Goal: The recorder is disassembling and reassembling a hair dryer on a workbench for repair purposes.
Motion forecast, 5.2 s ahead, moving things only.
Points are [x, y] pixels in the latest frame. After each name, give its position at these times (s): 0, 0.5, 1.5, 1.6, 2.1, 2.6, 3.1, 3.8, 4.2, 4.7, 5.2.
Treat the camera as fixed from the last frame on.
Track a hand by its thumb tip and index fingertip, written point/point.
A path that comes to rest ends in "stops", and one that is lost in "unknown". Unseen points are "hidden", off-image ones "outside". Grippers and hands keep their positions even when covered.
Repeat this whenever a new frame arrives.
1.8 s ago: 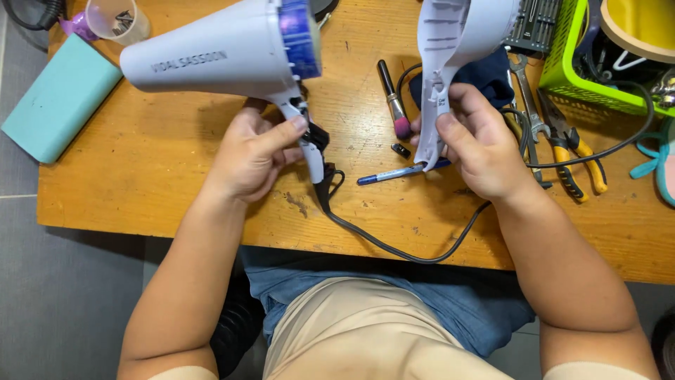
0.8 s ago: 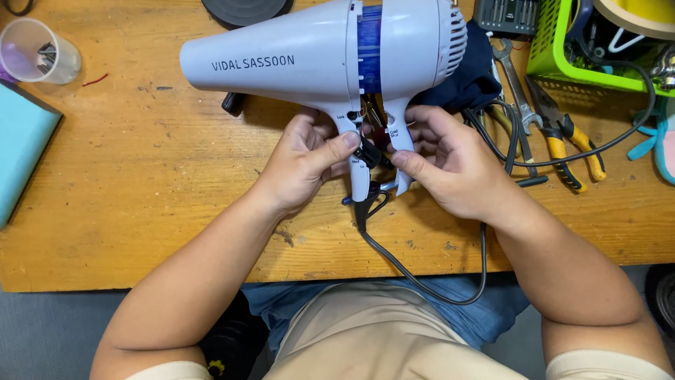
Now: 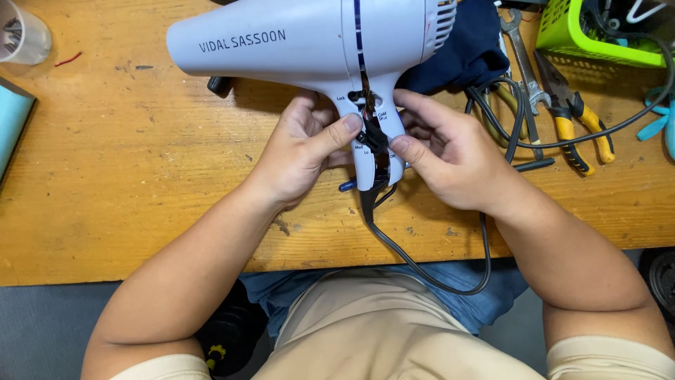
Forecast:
lavender hair dryer body with cord: [295, 40] [278, 42] [266, 45] [276, 46] [295, 52] [303, 48] [303, 52] [321, 60] [325, 62] [327, 61] [334, 50]
lavender vented rear housing: [397, 47] [379, 50] [370, 42] [380, 45] [399, 50] [401, 56] [444, 76] stops
small black switch button: hidden hidden [406, 112] [402, 118] [405, 113] [398, 114] [387, 123] stops
left hand: [357, 118]/[348, 93] [355, 117]/[339, 91] [345, 112]/[323, 103] [351, 118]/[325, 110] [360, 128]/[340, 115] [359, 128]/[337, 115] [360, 131]/[343, 114] [376, 146]/[367, 122] [382, 150]/[374, 124] [384, 151]/[379, 122] [373, 147]/[369, 121]
right hand: [399, 137]/[389, 91] [397, 136]/[388, 92] [409, 119]/[412, 101] [406, 126]/[410, 109] [416, 124]/[419, 95] [417, 116]/[403, 102] [392, 132]/[395, 120] [384, 134]/[390, 128] [387, 132]/[389, 132] [387, 132]/[391, 131] [393, 132]/[393, 128]

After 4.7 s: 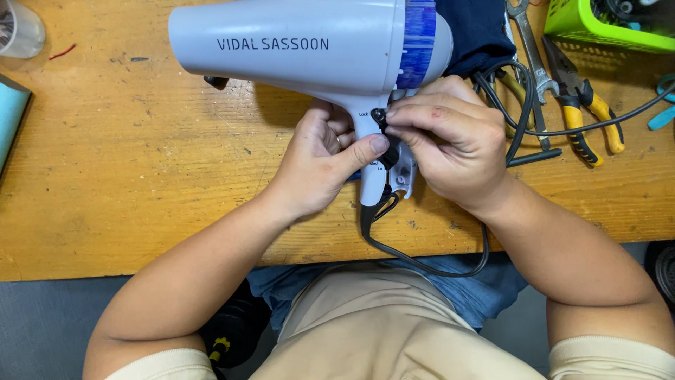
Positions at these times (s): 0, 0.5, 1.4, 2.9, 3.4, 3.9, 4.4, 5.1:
lavender hair dryer body with cord: [324, 49] [331, 37] [335, 44] [323, 35] [322, 41] [327, 46] [330, 47] [328, 36]
small black switch button: [379, 117] [381, 116] [384, 121] [424, 120] [408, 126] [385, 124] [385, 124] [410, 127]
left hand: [383, 142]/[378, 112] [371, 138]/[368, 111] [379, 147]/[366, 108] [370, 139]/[356, 106] [367, 140]/[365, 102] [373, 147]/[366, 112] [376, 149]/[363, 119] [372, 139]/[359, 108]
right hand: [386, 123]/[390, 121] [392, 123]/[391, 118] [391, 127]/[390, 117] [430, 117]/[433, 99] [403, 137]/[408, 113] [395, 131]/[402, 123] [394, 132]/[401, 125] [409, 139]/[405, 95]

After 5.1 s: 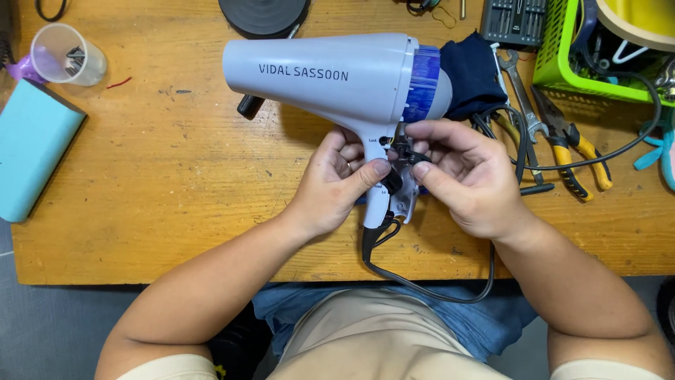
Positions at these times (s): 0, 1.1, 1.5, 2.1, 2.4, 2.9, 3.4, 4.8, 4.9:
lavender hair dryer body with cord: [348, 80] [350, 90] [348, 92] [351, 91] stops
small black switch button: [416, 158] [399, 154] [392, 154] [394, 156] [395, 155] [396, 158] [395, 161] stops
left hand: [382, 167]/[372, 141] [385, 175]/[373, 148] [385, 176]/[372, 150] [387, 177]/[375, 151] [388, 178]/[374, 151] [389, 181]/[377, 153] [389, 184]/[367, 164] [386, 181]/[368, 163] [385, 179]/[363, 166]
right hand: [415, 169]/[412, 131] [407, 162]/[409, 144] [398, 168]/[407, 154] [398, 167]/[408, 153] [400, 166]/[412, 157] [401, 171]/[410, 155] [398, 173]/[408, 165] [396, 168]/[403, 158] [395, 167]/[403, 156]

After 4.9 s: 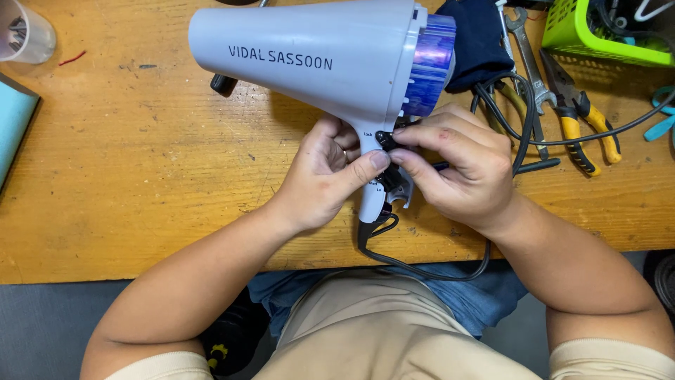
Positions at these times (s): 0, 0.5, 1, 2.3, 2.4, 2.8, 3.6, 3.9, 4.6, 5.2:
lavender hair dryer body with cord: [340, 65] [346, 69] [346, 68] [312, 47] [302, 41] [297, 44] [303, 58] [292, 57] [291, 53] [286, 43]
lavender vented rear housing: [404, 190] [404, 190] [404, 190] [404, 190] [404, 190] [408, 80] [438, 36] [417, 43] [398, 52] [387, 43]
small black switch button: [385, 139] [389, 141] [389, 141] [367, 121] [360, 115] [355, 112] [364, 123] [357, 115] [359, 116] [355, 104]
left hand: [379, 161]/[354, 146] [381, 164]/[357, 148] [383, 163]/[357, 148] [364, 143]/[353, 120] [356, 134]/[348, 113] [352, 131]/[341, 107] [364, 140]/[360, 113] [360, 130]/[361, 105] [358, 133]/[348, 116] [350, 125]/[339, 106]
right hand: [390, 148]/[398, 135] [395, 141]/[403, 139] [394, 142]/[403, 138] [456, 96]/[448, 98] [442, 102]/[441, 111] [389, 151]/[420, 142] [435, 119]/[434, 73] [403, 147]/[416, 83] [395, 155]/[396, 97] [394, 153]/[392, 100]

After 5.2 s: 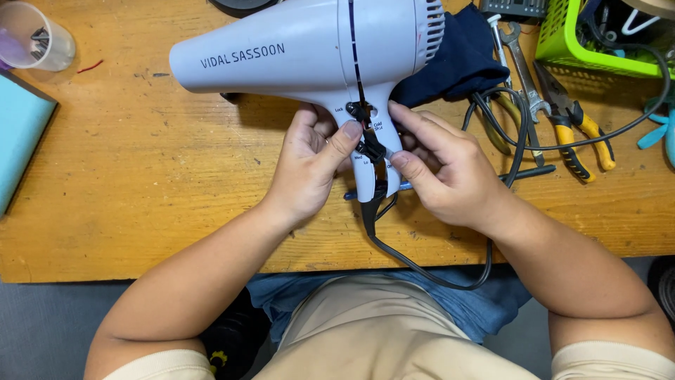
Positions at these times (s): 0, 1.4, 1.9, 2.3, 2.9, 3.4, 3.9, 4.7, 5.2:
lavender hair dryer body with cord: [293, 53] [299, 38] [299, 41] [297, 42] [299, 41] [300, 45] [300, 45] [307, 47] [304, 54]
lavender vented rear housing: [388, 53] [422, 42] [427, 46] [423, 48] [423, 45] [416, 50] [417, 48] [407, 54] [404, 57]
small black switch button: [358, 110] [361, 93] [361, 92] [361, 91] [363, 92] [362, 97] [362, 94] [368, 104] [367, 109]
left hand: [353, 129]/[343, 112] [373, 158]/[363, 101] [375, 158]/[364, 100] [375, 157]/[362, 95] [376, 158]/[368, 106] [377, 161]/[371, 100] [378, 160]/[368, 95] [378, 170]/[374, 107] [378, 171]/[375, 116]
right hand: [395, 157]/[393, 106] [413, 141]/[419, 85] [409, 141]/[418, 84] [404, 145]/[415, 85] [404, 146]/[414, 88] [402, 152]/[412, 93] [404, 149]/[412, 95] [398, 162]/[406, 106] [396, 164]/[401, 112]

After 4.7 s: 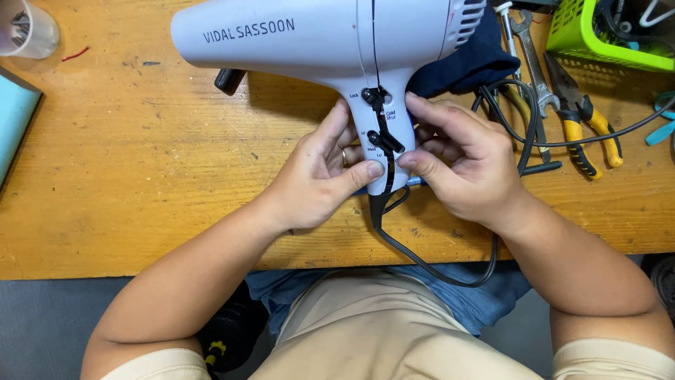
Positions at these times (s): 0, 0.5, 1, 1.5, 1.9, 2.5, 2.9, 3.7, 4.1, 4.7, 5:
lavender hair dryer body with cord: [307, 36] [304, 43] [309, 47] [319, 41] [371, 68] [341, 104] [340, 105] [337, 100] [349, 68] [360, 66] [360, 67]
lavender vented rear housing: [416, 44] [411, 49] [416, 52] [430, 49] [480, 83] [445, 116] [444, 120] [435, 121] [441, 97] stops
small black switch button: [371, 97] [371, 103] [374, 105] [380, 108] [408, 146] [382, 174] [380, 177] [372, 174] [378, 147] stops
left hand: [381, 167]/[377, 100] [382, 168]/[379, 110] [382, 168]/[377, 127] [386, 175]/[381, 126] [395, 198]/[395, 149] [317, 122]/[342, 91] [315, 121]/[339, 91] [313, 115]/[339, 84] [359, 120]/[383, 108] [354, 120]/[385, 137] [355, 120]/[385, 133]
right hand: [402, 159]/[412, 100] [400, 161]/[407, 107] [390, 173]/[411, 110] [426, 149]/[421, 115] [469, 110]/[495, 24] [429, 153]/[453, 62] [422, 163]/[449, 65] [414, 163]/[441, 66] [434, 120]/[455, 43] [435, 121]/[458, 44] [437, 120]/[457, 48]

